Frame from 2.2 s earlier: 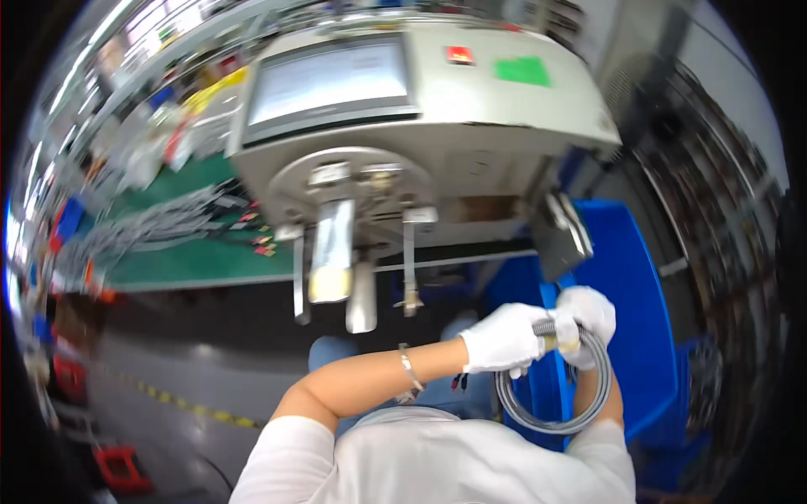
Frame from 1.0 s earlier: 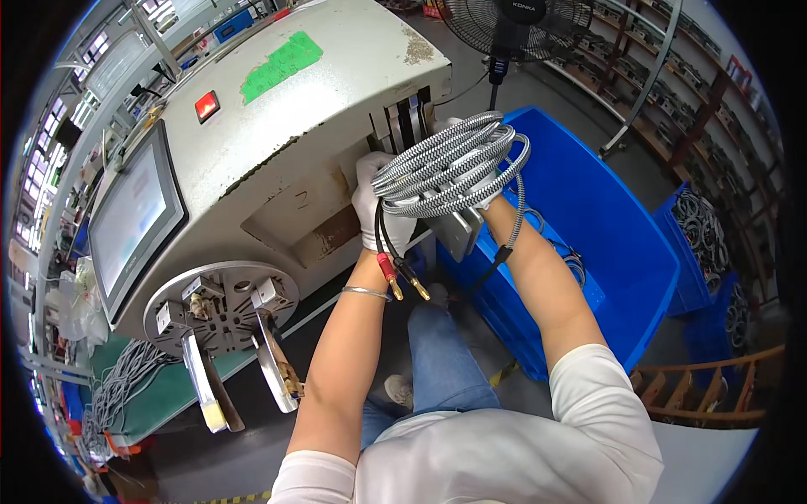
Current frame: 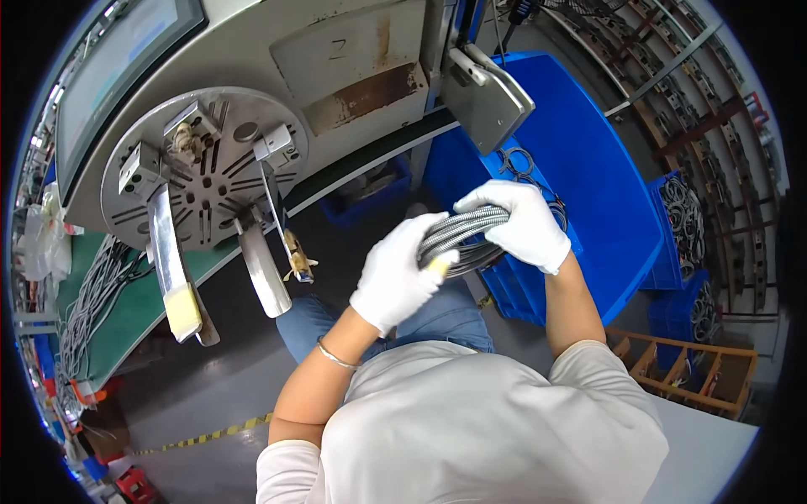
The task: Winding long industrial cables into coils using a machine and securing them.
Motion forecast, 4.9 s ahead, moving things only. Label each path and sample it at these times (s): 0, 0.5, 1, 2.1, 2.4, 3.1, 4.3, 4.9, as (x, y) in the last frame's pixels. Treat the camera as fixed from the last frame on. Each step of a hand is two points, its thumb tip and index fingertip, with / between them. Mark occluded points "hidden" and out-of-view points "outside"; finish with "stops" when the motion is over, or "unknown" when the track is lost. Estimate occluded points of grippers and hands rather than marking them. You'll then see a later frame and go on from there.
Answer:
grey braided cable: (464, 239) (432, 263) (429, 255) (415, 259) (418, 261) (425, 255) (480, 17) (463, 34)
left hand: (452, 257)/(441, 216) (424, 264)/(416, 269) (430, 290)/(408, 280) (427, 293)/(408, 286) (435, 294)/(419, 297) (427, 262)/(410, 272) (479, 52)/(473, 60) (442, 43)/(439, 43)
right hand: (480, 224)/(467, 206) (451, 240)/(448, 228) (452, 252)/(439, 239) (427, 248)/(442, 238) (412, 245)/(437, 237) (424, 224)/(443, 213) (516, 10)/(513, 32) (478, 18)/(475, 28)

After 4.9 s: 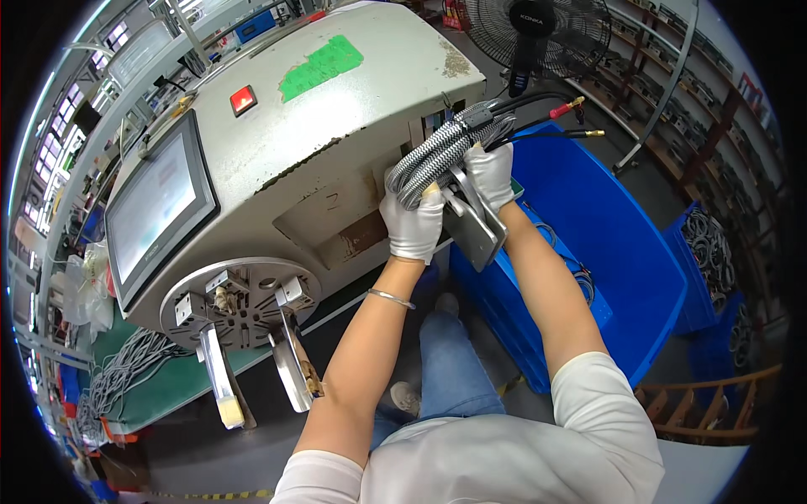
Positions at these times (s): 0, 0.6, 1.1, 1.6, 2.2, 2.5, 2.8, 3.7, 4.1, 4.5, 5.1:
grey braided cable: (446, 154) (556, 233) (604, 315) hidden hidden hidden hidden hidden hidden hidden hidden
grey braided cable: hidden hidden hidden (157, 365) (126, 402) (141, 417) (160, 433) (200, 348) (217, 369) (249, 335) (295, 312)
left hand: (426, 170)/(426, 168) (504, 271)/(478, 248) (229, 375)/(216, 367) (177, 361)/(172, 347) (118, 360)/(114, 361) (148, 370)/(136, 367) (264, 424)/(273, 411) (203, 363)/(198, 354) (225, 394)/(224, 388) (219, 396)/(222, 393) (223, 399)/(232, 402)
right hand: (459, 131)/(459, 142) (586, 208)/(582, 167) (601, 279)/(601, 288) (570, 279)/(565, 282) (584, 236)/(573, 233) (585, 205)/(575, 193) (619, 206)/(594, 185) (272, 290)/(278, 282) (279, 285)/(278, 276) (388, 257)/(378, 251) (444, 251)/(435, 246)

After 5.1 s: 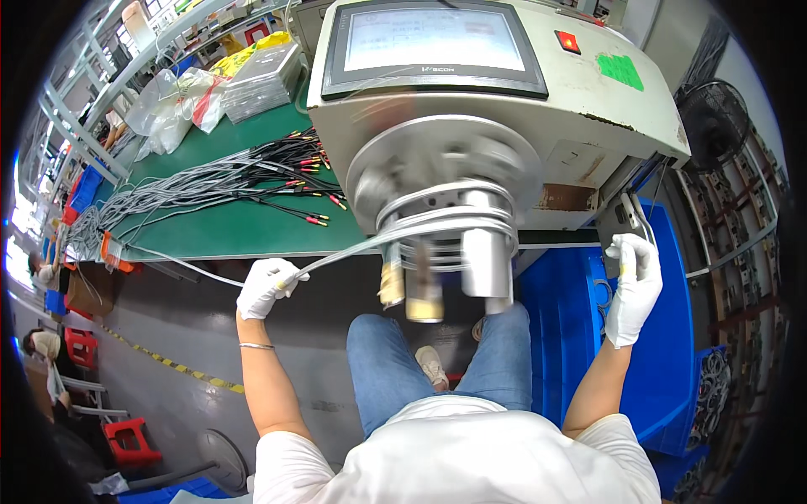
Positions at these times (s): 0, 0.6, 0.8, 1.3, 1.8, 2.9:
grey braided cable: (435, 227) (445, 242) (449, 237) (451, 243) (453, 280) (499, 350)
left hand: (299, 272)/(300, 280) (303, 285)/(306, 292) (314, 282)/(316, 290) (409, 327)/(371, 212) (415, 281)/(375, 237) (487, 361)/(482, 357)

